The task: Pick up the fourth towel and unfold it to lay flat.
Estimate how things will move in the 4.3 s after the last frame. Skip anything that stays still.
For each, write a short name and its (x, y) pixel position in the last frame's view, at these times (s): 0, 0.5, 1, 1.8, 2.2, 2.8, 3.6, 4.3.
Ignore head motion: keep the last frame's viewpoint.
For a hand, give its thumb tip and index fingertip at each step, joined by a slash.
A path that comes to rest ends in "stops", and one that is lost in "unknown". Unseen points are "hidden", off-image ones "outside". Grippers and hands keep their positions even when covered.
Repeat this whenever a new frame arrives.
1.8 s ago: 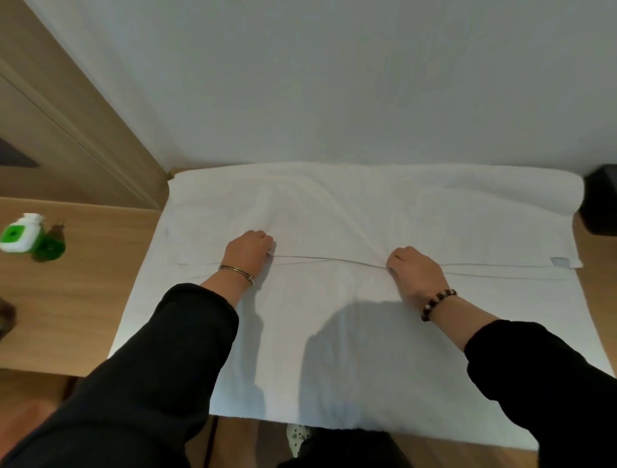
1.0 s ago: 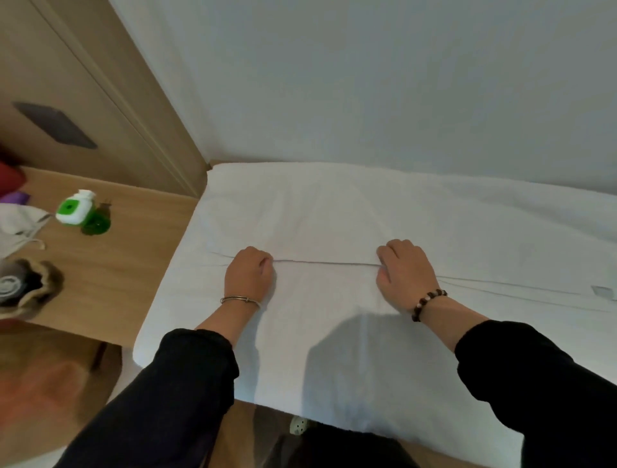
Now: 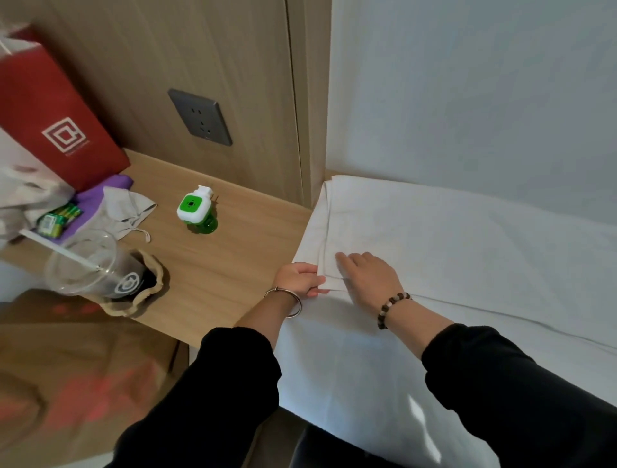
white towel: (468, 314) (469, 314) (471, 311) (467, 314) (476, 326) (501, 338) (501, 324) (562, 282)
left hand: (323, 282)/(321, 275) (319, 281)/(322, 274) (327, 266)/(321, 278) (332, 219)/(322, 226) (314, 227)/(302, 200) (340, 279)/(359, 277) (422, 222)/(423, 197) (415, 142)/(428, 130)
right hand: (351, 271)/(341, 254) (347, 293)/(346, 293) (346, 294)/(345, 297) (379, 293)/(363, 280) (388, 299)/(366, 275) (540, 335)/(529, 326) (573, 254)/(565, 234) outside

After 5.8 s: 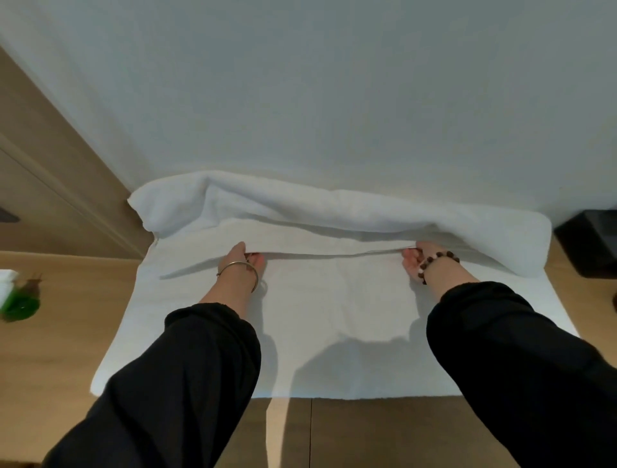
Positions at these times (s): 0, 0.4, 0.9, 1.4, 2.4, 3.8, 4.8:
white towel: (337, 280) (346, 312) (349, 319) (346, 311) (333, 308) (336, 301) (335, 287)
left hand: (247, 244)/(251, 246) (209, 336)/(207, 332) (194, 362)/(195, 370) (374, 393)/(373, 416) (409, 388)/(426, 336) (450, 282)/(458, 277) (434, 253)/(425, 236)
right hand: (419, 247)/(420, 248) (431, 344)/(435, 345) (418, 357)/(423, 378) (473, 358)/(466, 351) (562, 375)/(583, 369) (550, 287)/(534, 295) (514, 259)/(516, 269)

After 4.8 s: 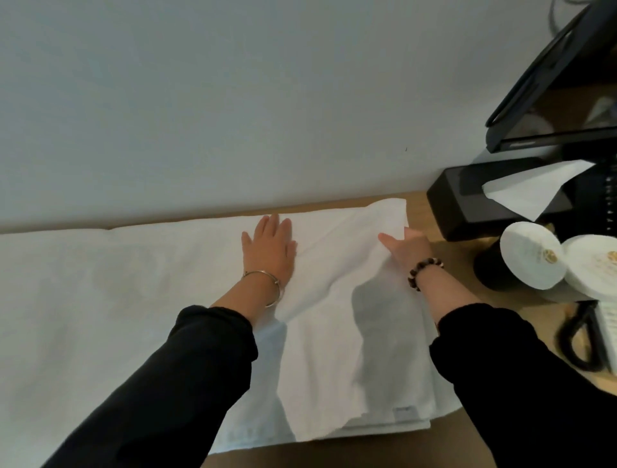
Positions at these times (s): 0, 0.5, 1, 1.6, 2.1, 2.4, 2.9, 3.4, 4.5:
white towel: (178, 299) (166, 299) (182, 313) (191, 307) (184, 313) (188, 318) (205, 330) (228, 331) (227, 331)
left hand: (291, 241)/(285, 221) (258, 210)/(260, 208) (320, 257)/(312, 231) (302, 245)/(302, 239) (380, 374)/(377, 355) (394, 407)/(401, 390) (425, 381)/(424, 375) (431, 401)/(430, 382) outside/(416, 409)
right hand: (379, 233)/(384, 242) (385, 234)/(392, 244) (383, 199)/(374, 215) (384, 278)/(384, 279) (408, 331)/(408, 349) (456, 378)/(444, 389) (459, 446)/(445, 400) (487, 401)/(479, 412) (467, 340)/(471, 343)

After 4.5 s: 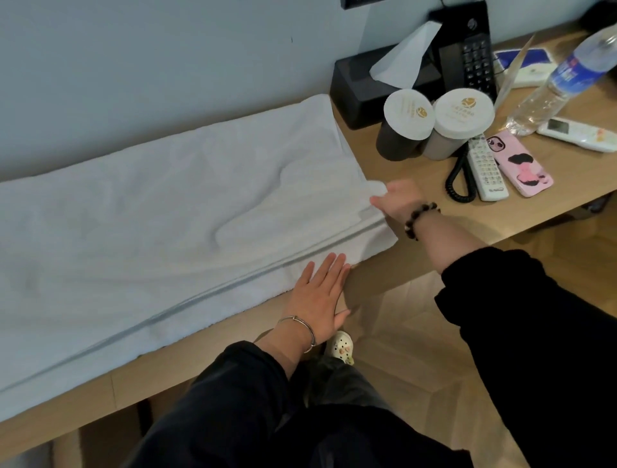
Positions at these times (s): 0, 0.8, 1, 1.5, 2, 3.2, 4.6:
white towel: (164, 236) (161, 237) (162, 237) (168, 234) (159, 238) (147, 245) (134, 253)
left hand: (349, 305)/(344, 261) (349, 307)/(342, 263) (340, 303)/(349, 276) (331, 267)/(339, 249) (303, 270)/(305, 267) (271, 222)/(264, 189) (263, 221)/(253, 188)
right hand: (371, 194)/(377, 200) (378, 228)/(384, 231) (377, 229)/(382, 233) (380, 232)/(392, 238) (388, 221)/(386, 224) (369, 205)/(370, 216) (296, 200)/(295, 173)

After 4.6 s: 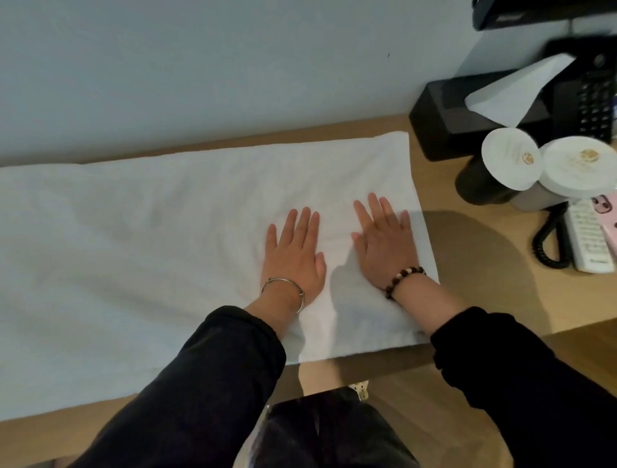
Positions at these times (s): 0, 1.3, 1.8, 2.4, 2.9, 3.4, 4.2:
white towel: (178, 265) (178, 265) (173, 275) (177, 272) (196, 264) (197, 257) (197, 257)
left hand: (319, 251)/(312, 211) (14, 381)/(11, 334) outside (10, 437)/(20, 414) (47, 415)/(47, 401) (70, 365)/(81, 342) (174, 283)/(174, 245)
right hand: (357, 232)/(360, 201) (136, 357)/(123, 318) (149, 368)/(123, 361) (154, 373)/(134, 375) (172, 367)/(157, 358) (190, 331)/(201, 295) (223, 270)/(227, 234)

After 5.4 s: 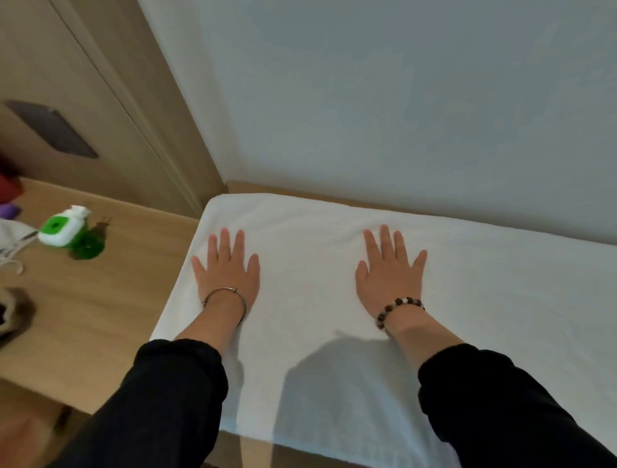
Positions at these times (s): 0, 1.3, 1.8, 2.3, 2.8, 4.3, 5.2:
white towel: (415, 328) (373, 306) (368, 325) (354, 326) (356, 322) (425, 384) (446, 334)
left hand: (250, 254)/(237, 228) (184, 324)/(179, 300) (133, 392)/(147, 376) (135, 404)/(138, 388) (145, 383)/(148, 371) (185, 279)/(187, 270) (433, 425)/(454, 380)
right hand: (365, 261)/(371, 229) (264, 305)/(264, 270) (185, 418)/(195, 373) (175, 395)/(181, 384) (179, 417)/(184, 393) (277, 361)/(292, 319) (512, 371)/(503, 384)

